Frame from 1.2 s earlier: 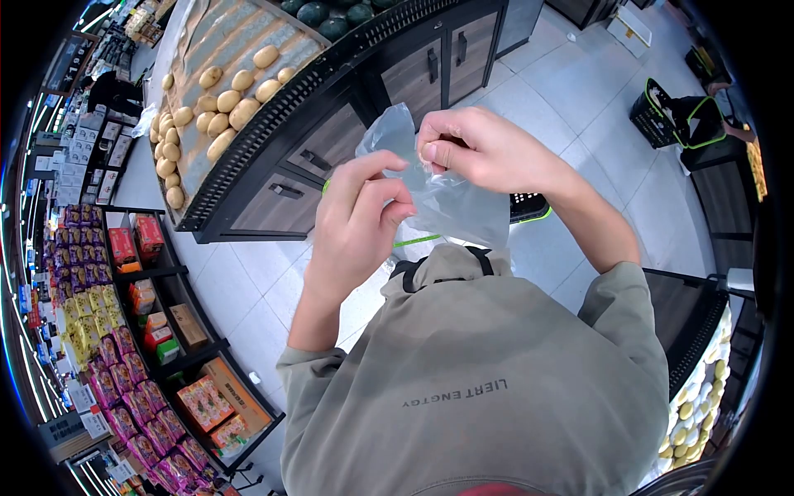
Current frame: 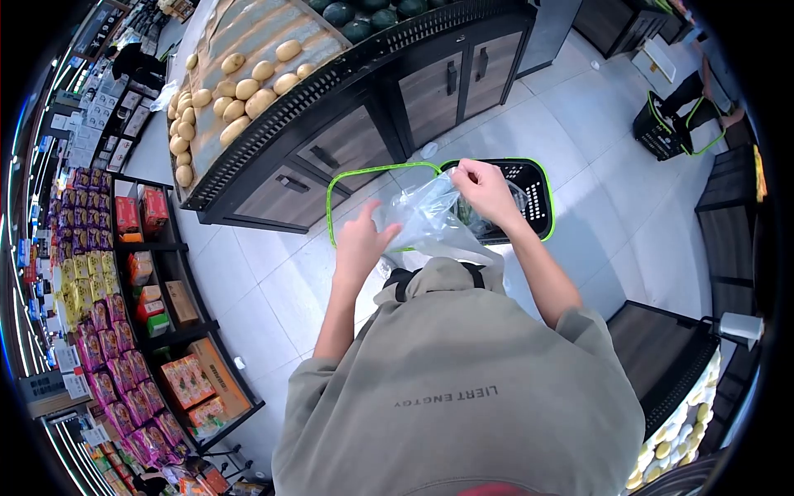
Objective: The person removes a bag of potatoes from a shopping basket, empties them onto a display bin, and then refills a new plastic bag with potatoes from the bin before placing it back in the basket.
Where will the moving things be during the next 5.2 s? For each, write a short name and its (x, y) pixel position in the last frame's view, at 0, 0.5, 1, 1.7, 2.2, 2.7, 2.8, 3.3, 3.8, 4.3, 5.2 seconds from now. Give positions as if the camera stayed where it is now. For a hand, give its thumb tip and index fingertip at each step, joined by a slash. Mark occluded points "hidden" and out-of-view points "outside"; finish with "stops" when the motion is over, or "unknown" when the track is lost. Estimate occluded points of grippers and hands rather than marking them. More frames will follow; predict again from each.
clear plastic bag: (428, 221) (401, 192) (340, 205) (353, 255) (271, 278) (225, 257) (291, 266) (299, 330) (280, 285) (285, 289) (305, 195)
black shopping basket with green handle: (502, 201) (502, 201) (502, 201) (502, 201) (502, 201) (502, 201) (502, 201) (502, 201) (485, 190) (480, 178) (481, 150)
left hand: (391, 225)/(381, 219) (355, 202)/(352, 204) (353, 259)/(347, 257) (323, 270)/(328, 285) (244, 304)/(246, 312) (260, 283)/(263, 287) (301, 309)/(303, 318) (285, 358)/(287, 374) (279, 311)/(279, 324) (277, 316)/(276, 327) (293, 213)/(294, 226)
right hand: (452, 173)/(466, 186) (462, 190)/(471, 190) (410, 217)/(417, 214) (382, 226)/(396, 231) (307, 247)/(317, 250) (256, 240)/(262, 238) (315, 256)/(323, 258) (331, 225)/(355, 215) (326, 221)/(346, 216) (322, 216)/(325, 218) (389, 230)/(396, 236)

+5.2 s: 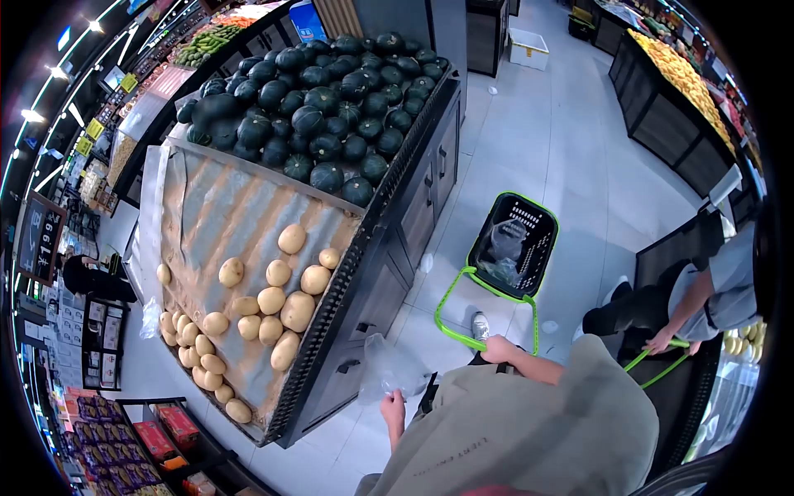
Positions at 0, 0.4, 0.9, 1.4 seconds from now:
clear plastic bag: (392, 368) (417, 326) (437, 269) (410, 204)
black shopping basket with green handle: (512, 247) (525, 214) (526, 202) (523, 211)
left hand: (396, 390)/(400, 398) (435, 333)/(437, 344) (436, 291)/(435, 304) (439, 210)/(432, 222)
right hand: (485, 353)/(489, 352) (511, 302)/(515, 301) (522, 259)/(522, 260) (546, 256)/(545, 258)

